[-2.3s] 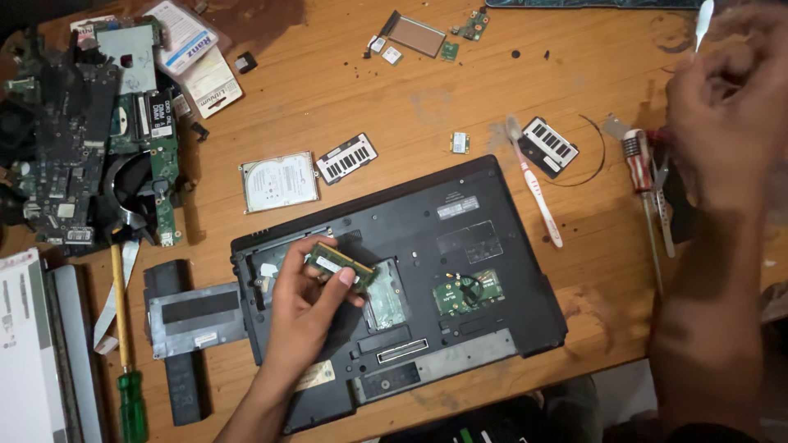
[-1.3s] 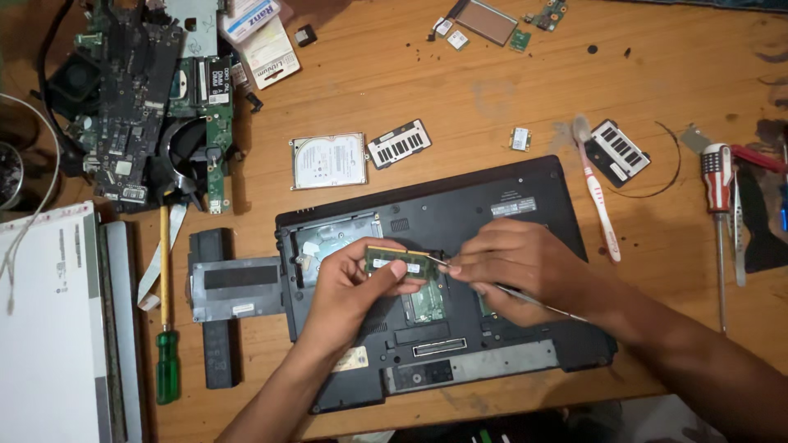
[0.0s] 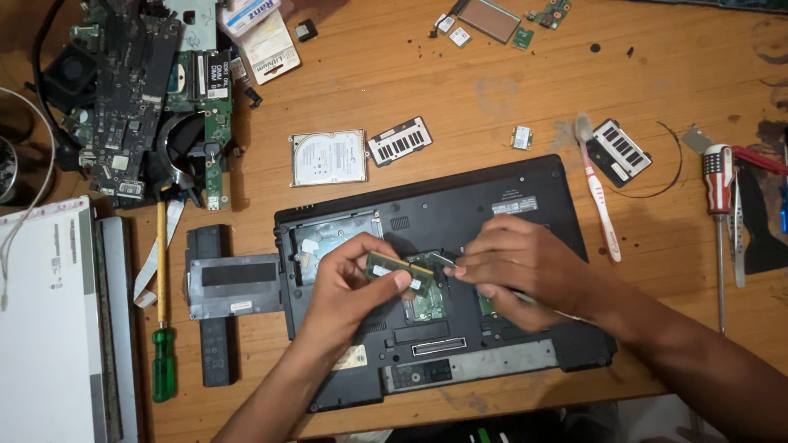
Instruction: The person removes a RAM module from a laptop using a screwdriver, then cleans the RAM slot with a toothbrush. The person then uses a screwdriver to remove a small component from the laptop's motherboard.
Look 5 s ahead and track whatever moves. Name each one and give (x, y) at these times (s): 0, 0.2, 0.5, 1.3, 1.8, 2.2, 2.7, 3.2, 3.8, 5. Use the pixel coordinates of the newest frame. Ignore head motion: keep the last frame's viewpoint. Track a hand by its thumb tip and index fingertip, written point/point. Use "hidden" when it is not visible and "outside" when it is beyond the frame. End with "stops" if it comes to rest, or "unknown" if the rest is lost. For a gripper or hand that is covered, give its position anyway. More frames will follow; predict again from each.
green RAM module: (399, 273) (413, 284) (395, 281) (397, 280) (396, 281) (396, 283) (397, 284) (402, 290) (404, 293) (410, 298)
double-ended metal spudger: (515, 293) (520, 300) (524, 312) (505, 320) (511, 320) (510, 320) (507, 321) (505, 323) (502, 326) (502, 329)
left hand: (406, 277)/(398, 263) (400, 283)/(390, 284) (411, 282)/(404, 276) (417, 284)/(432, 280) (415, 281)/(431, 270) (416, 283)/(431, 269) (419, 285)/(436, 276) (426, 295)/(441, 291) (429, 298)/(444, 289) (433, 309)/(448, 303)
right hand: (484, 284)/(462, 277) (479, 288)/(474, 272) (477, 298)/(475, 276) (473, 305)/(465, 294) (474, 303)/(463, 294) (473, 306)/(461, 296) (471, 304)/(460, 297) (472, 307)/(455, 302) (470, 313)/(456, 313) (469, 318)/(452, 315)

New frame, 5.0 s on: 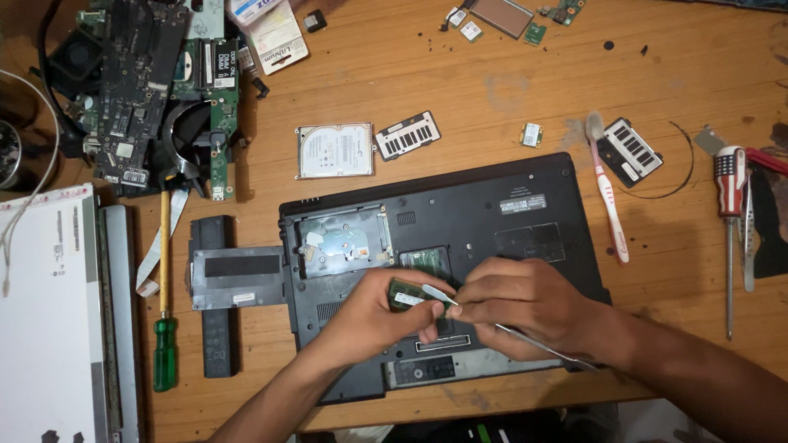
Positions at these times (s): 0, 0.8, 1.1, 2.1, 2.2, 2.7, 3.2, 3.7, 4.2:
green RAM module: (416, 295) (419, 298) (420, 299) (416, 250) (414, 242) (437, 227) (437, 229) stops
double-ended metal spudger: (510, 330) (508, 331) (508, 330) (539, 276) (541, 273) (530, 261) (542, 237) stops
left hand: (440, 307)/(454, 301) (442, 312)/(457, 308) (443, 314)/(458, 309) (413, 264)/(400, 223) (411, 256)/(399, 212) (434, 274)/(427, 236) (473, 343)/(449, 257) stops
right hand: (476, 318)/(459, 314) (476, 319)/(459, 316) (474, 318)/(460, 314) (504, 255)/(507, 250) (503, 250)/(508, 244) (498, 244)/(500, 224) (514, 241)/(520, 238) (518, 236)/(527, 233) (512, 244)/(528, 239)

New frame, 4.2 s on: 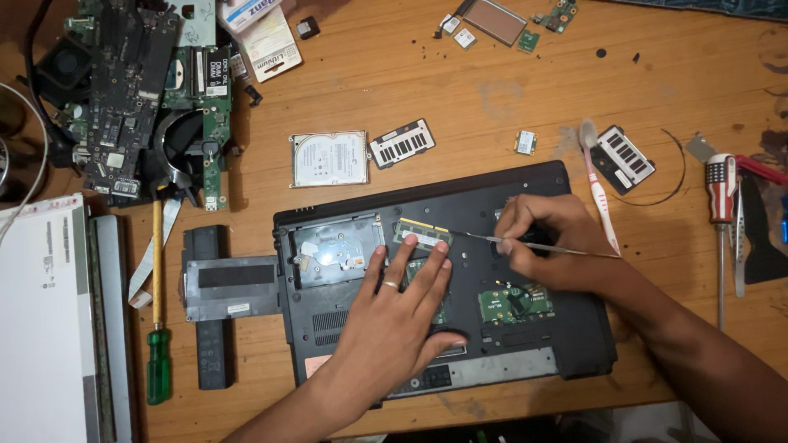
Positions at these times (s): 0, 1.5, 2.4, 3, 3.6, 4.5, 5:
double-ended metal spudger: (534, 245) (531, 246) (530, 246) (528, 244) (521, 244) (517, 238) (517, 220)
right hand: (504, 250)/(519, 244) (501, 249)/(514, 243) (504, 249)/(514, 242) (503, 248)/(512, 244) (500, 249)/(505, 243) (499, 244)/(500, 237) (495, 222)/(492, 217)

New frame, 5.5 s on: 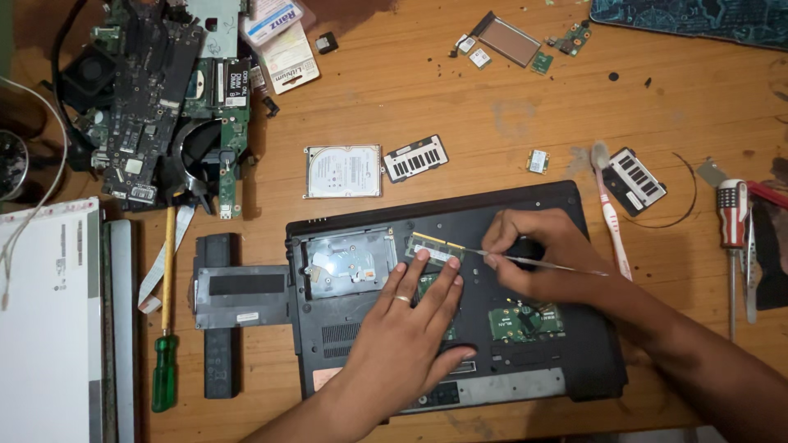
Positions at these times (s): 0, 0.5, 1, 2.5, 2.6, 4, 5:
double-ended metal spudger: (528, 261) (525, 257) (526, 257) (518, 257) (516, 259) (510, 256) (502, 252)
right hand: (489, 261)/(505, 254) (489, 258)/(504, 251) (491, 258)/(502, 251) (481, 255)/(494, 252) (481, 256)/(493, 253) (489, 253)/(490, 252) (487, 254)/(485, 251)

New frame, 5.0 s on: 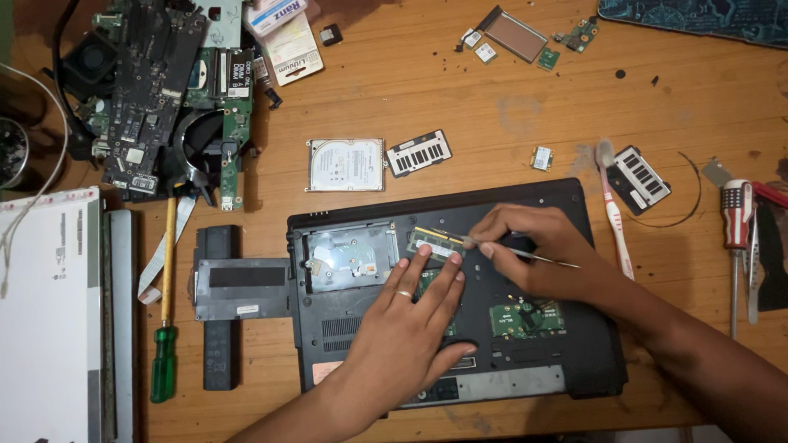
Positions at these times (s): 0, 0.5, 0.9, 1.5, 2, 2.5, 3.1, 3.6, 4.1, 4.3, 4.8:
green RAM module: (438, 244) (439, 243) (439, 244) (438, 244) (439, 245) (440, 242) (442, 242) (446, 277) (451, 306) (461, 316) (462, 308)
double-ended metal spudger: (504, 249) (500, 247) (497, 249) (492, 251) (490, 239) (487, 248) (492, 240) (486, 261) (480, 280) (473, 292) (490, 284)
left hand: (474, 352)/(455, 278) (474, 352)/(455, 278) (475, 354)/(455, 278) (474, 352)/(455, 278) (475, 352)/(455, 280) (471, 343)/(453, 270) (457, 327)/(436, 260) (431, 300)/(430, 276) (457, 324)/(446, 316) (469, 340)/(459, 325) (443, 319)/(448, 307)
right hand: (488, 250)/(486, 247) (484, 249)/(481, 249) (480, 251)/(478, 248) (476, 255)/(475, 248) (477, 252)/(467, 232) (468, 270)/(473, 253) (467, 267)/(479, 251) (503, 285)/(498, 286) (482, 296)/(471, 288) (482, 313)/(469, 303) (473, 294)/(474, 291)

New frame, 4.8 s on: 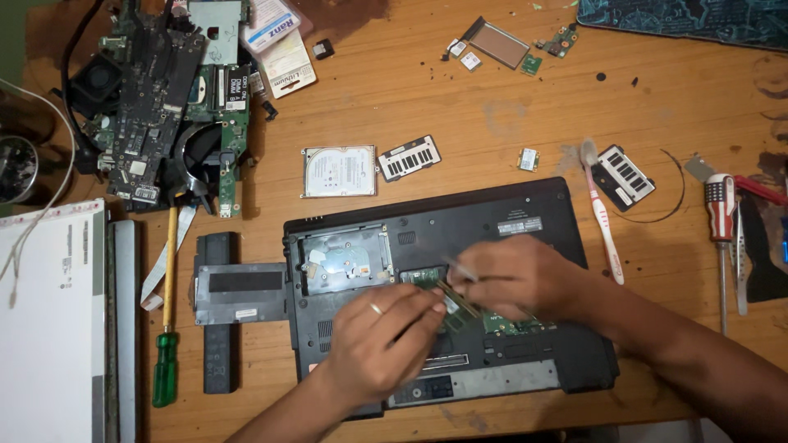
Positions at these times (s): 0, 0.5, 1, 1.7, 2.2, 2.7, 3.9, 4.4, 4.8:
green RAM module: (453, 305) (427, 261) (427, 252) stops
double-ended metal spudger: (483, 283) (508, 242) (505, 239) (528, 251) (527, 252) (526, 250) stops
left hand: (435, 317)/(438, 305) (409, 288)/(418, 267) (454, 314)/(449, 281) (476, 359)/(443, 270) stops
right hand: (467, 293)/(467, 290) (481, 248)/(468, 234) (483, 239)/(494, 233) (497, 256)/(511, 248) (491, 251)/(507, 246) (490, 250)/(505, 244) (485, 251)/(500, 248) stops

